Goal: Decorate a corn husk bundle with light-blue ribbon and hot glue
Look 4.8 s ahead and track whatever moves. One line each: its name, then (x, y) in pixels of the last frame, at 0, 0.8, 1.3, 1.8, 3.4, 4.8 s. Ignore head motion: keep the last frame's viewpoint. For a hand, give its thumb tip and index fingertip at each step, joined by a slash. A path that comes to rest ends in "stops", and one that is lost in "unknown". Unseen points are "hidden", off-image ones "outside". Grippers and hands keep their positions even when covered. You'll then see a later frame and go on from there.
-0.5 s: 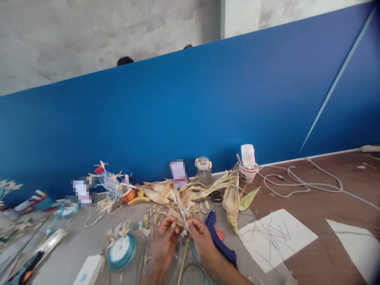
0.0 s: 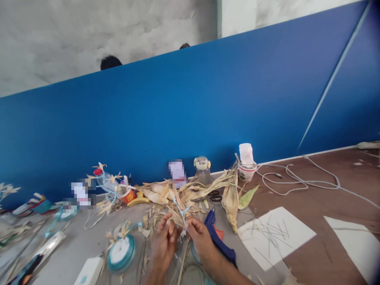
ribbon-wrapped corn husk flower sprig: (182, 215) (182, 215) (182, 215) (181, 215) (179, 214) (176, 220)
right hand: (185, 223)/(187, 232) (184, 224)/(187, 233) (184, 224)/(187, 233) (184, 225)/(187, 233) (186, 227)/(182, 232) (184, 233)/(178, 230)

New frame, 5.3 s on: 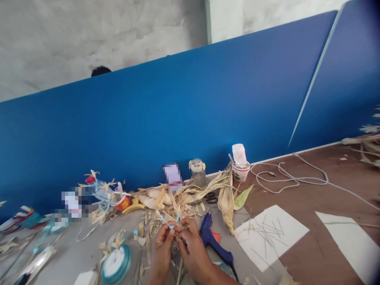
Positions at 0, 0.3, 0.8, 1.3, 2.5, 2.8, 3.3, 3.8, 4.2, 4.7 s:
blue hot glue gun: (211, 239) (211, 239) (211, 239) (211, 239) (211, 239) (211, 239) (211, 239) (211, 239) (206, 233) (207, 234)
light-blue ribbon strip: hidden hidden (176, 240) (191, 257) (192, 271) (190, 259) (177, 242) (196, 257) (194, 256) (192, 257)
left hand: (175, 229)/(175, 225) (172, 227)/(172, 224) (169, 228)/(169, 224) (170, 229)/(168, 226) (175, 232)/(176, 225) (171, 228)/(172, 229) (173, 229)/(174, 227) (165, 226)/(165, 225) stops
right hand: (181, 238)/(175, 239) (178, 232)/(179, 244) (177, 231)/(182, 245) (177, 231)/(181, 244) (176, 222)/(178, 230) (175, 225)/(177, 234) (176, 228)/(174, 233) (200, 226)/(201, 235) (212, 235)/(215, 238) (219, 248)/(215, 238)

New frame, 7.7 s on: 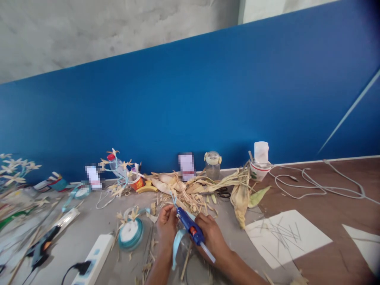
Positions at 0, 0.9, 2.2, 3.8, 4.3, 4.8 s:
light-blue ribbon strip: (177, 244) (178, 245) (183, 247) (179, 241) (179, 239) (182, 237)

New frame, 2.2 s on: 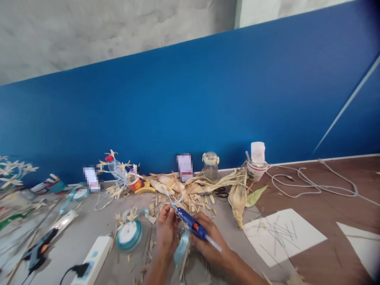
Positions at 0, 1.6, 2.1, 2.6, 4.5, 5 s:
blue hot glue gun: (193, 224) (196, 224) hidden hidden (189, 237) (181, 253)
light-blue ribbon strip: (182, 247) (178, 241) (178, 239) (180, 237) (185, 243) (187, 240)

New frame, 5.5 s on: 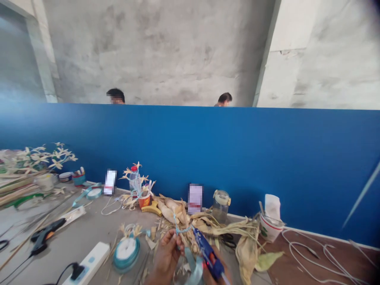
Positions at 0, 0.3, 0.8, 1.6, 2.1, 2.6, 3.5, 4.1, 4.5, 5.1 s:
blue hot glue gun: (210, 254) (214, 251) (211, 258) (217, 265) stops
light-blue ribbon strip: (195, 268) (190, 266) (190, 267) (184, 251) (181, 251) (190, 253) (185, 247) (187, 249) outside outside
left hand: (179, 233)/(177, 233) (177, 233)/(173, 233) (176, 234)/(171, 231) (175, 233)/(172, 231) (174, 233)/(171, 234) (177, 238)/(177, 236) (177, 234)/(173, 232) (181, 238)/(178, 236) (182, 236)/(182, 235) (187, 241)/(185, 239)

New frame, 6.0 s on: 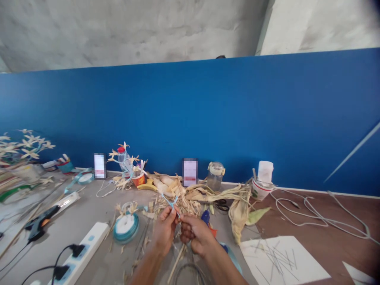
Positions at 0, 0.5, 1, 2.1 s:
light-blue ribbon strip: (231, 255) (231, 256) (232, 257) (227, 244)

